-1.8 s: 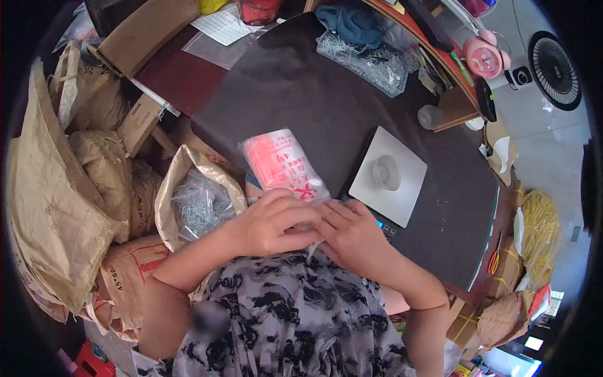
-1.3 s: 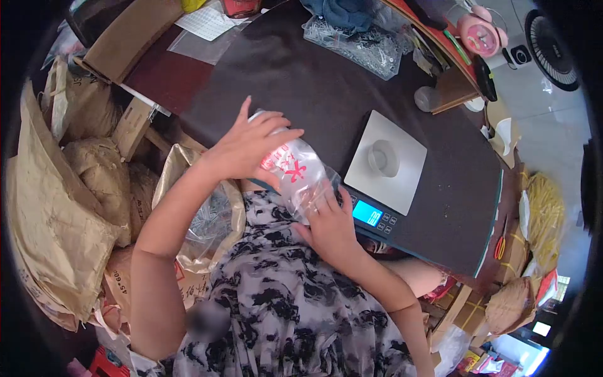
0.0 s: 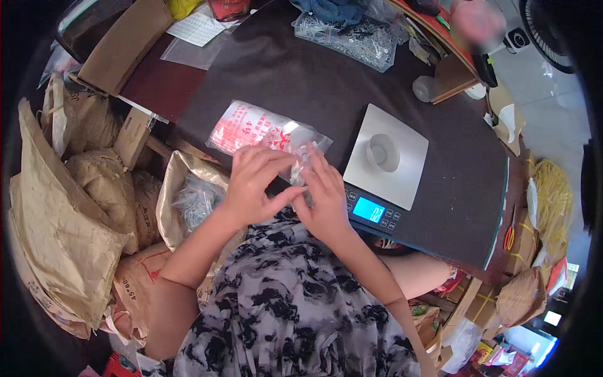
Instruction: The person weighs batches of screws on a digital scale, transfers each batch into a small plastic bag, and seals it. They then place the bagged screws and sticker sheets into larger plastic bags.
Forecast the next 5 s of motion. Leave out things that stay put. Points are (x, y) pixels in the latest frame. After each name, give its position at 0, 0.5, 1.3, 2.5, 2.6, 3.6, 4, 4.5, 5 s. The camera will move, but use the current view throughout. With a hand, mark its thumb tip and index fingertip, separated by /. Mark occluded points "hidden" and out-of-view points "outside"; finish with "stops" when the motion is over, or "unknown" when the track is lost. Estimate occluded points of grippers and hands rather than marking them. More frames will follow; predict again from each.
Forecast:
small clear zip bag with red print: (267, 138) (259, 135) (261, 146) (258, 144) (256, 144) (291, 165) (296, 171) (305, 168) (288, 171)
white sticker sheet with handwriting: (301, 168) (292, 159) (304, 170) (362, 177) (365, 175) (360, 72) (305, 81) (347, 43) (322, 75)
left hand: (295, 189)/(291, 161) (283, 171)/(279, 159) (280, 182)/(280, 175) (220, 105)/(221, 109) (213, 100)/(214, 101) (289, 156)/(289, 148) (301, 160)/(299, 154) (299, 162)/(300, 152) (287, 149)/(290, 135)
right hand: (297, 192)/(300, 164) (281, 194)/(284, 162) (293, 201)/(289, 176) (381, 175)/(378, 163) (383, 172)/(381, 156) (371, 115)/(348, 80) (325, 124)/(333, 64) (378, 70)/(374, 54) (329, 91)/(326, 67)

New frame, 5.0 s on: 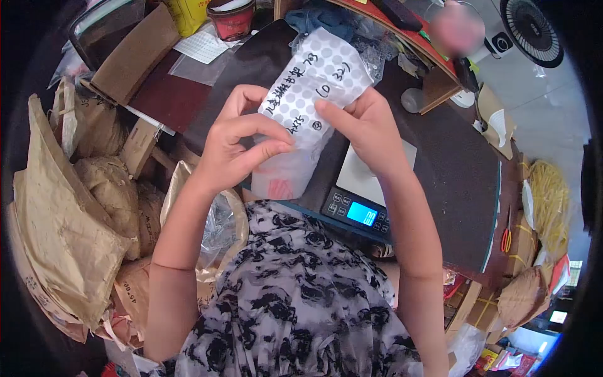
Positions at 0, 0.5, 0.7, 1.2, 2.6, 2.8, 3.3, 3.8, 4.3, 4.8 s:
small clear zip bag with red print: (285, 170) (284, 176) (284, 179) (282, 174) (282, 168) (281, 168) (282, 166) (284, 157) (279, 163) (270, 177)
white sticker sheet with handwriting: (313, 90) (308, 119) (299, 130) (283, 136) (276, 140) (270, 144) (276, 143) (283, 161) (278, 177) (271, 198)
left hand: (285, 151)/(287, 140) (284, 152)/(286, 140) (287, 157)/(288, 144) (286, 174)/(233, 100) (287, 183)/(264, 142) (288, 183)/(263, 142) (286, 184)/(262, 142) (286, 186)/(266, 145) (279, 179)/(265, 140) (270, 177)/(263, 147)
right hand: (319, 102)/(317, 83) (321, 136)/(318, 141) (317, 144)/(325, 148) (300, 137)/(312, 141) (284, 137)/(292, 119) (270, 143)/(278, 125) (288, 145)/(290, 132) (297, 139)/(298, 136) (287, 138)/(288, 130) (322, 173)/(327, 173)

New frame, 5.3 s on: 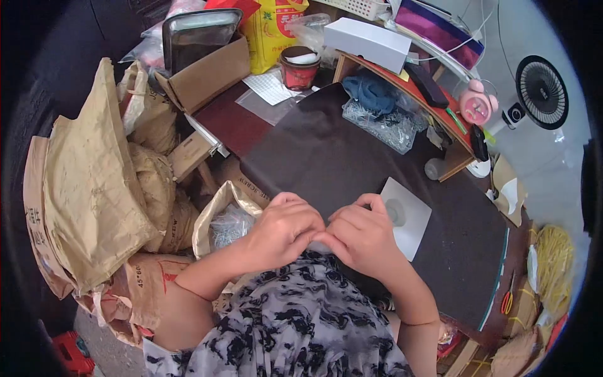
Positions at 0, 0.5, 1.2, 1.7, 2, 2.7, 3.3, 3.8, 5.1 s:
small clear zip bag with red print: (318, 245) (295, 252) (233, 224) (229, 215) stops
white sticker sheet with handwriting: (304, 241) (294, 258) (230, 230) (226, 219) stops
large clear labeled bag of red-striped pouches: (181, 13) (181, 13) (181, 13) (181, 13) (181, 13) (181, 13) (181, 13) outside outside
left hand: (319, 236)/(317, 231) (258, 239)/(254, 237) (234, 211)/(231, 204) (282, 224)/(282, 221) (285, 216)/(287, 211) (169, 45)/(150, 38) (162, 39)/(158, 43) (165, 33)/(153, 33) unknown
right hand: (321, 237)/(336, 235) (326, 268)/(349, 267) (373, 366)/(363, 366) outside/(350, 371) outside (358, 241)/(340, 236) (294, 195)/(282, 174) (268, 180)/(262, 156) (269, 180)/(264, 155)

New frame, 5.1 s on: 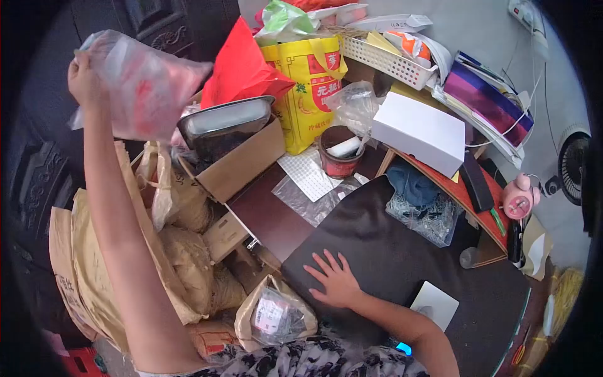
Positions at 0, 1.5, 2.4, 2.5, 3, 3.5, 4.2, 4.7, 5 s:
large clear labeled bag of red-striped pouches: (143, 89) (236, 320) (272, 245) (276, 230) (287, 161) (291, 157) (308, 185) (316, 199) (309, 188)
left hand: (81, 54)/(89, 56) (57, 143)/(55, 144) (152, 81)/(193, 78) (181, 75)/(221, 69) (272, 118)/(274, 116) (272, 141)/(266, 129) (311, 216)/(320, 207) (318, 231)/(327, 225) (309, 214)/(318, 208)
right hand: (312, 291)/(307, 266) (326, 291)/(322, 270) stops

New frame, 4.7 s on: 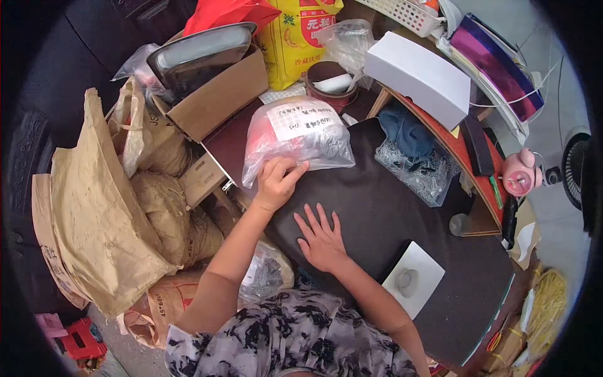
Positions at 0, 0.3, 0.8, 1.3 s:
large clear labeled bag of red-striped pouches: (298, 137) (290, 125) (268, 86) (268, 86)
left hand: (296, 171)/(307, 164) (287, 151)/(297, 144) (128, 75)/(126, 72) (151, 72)/(143, 70)

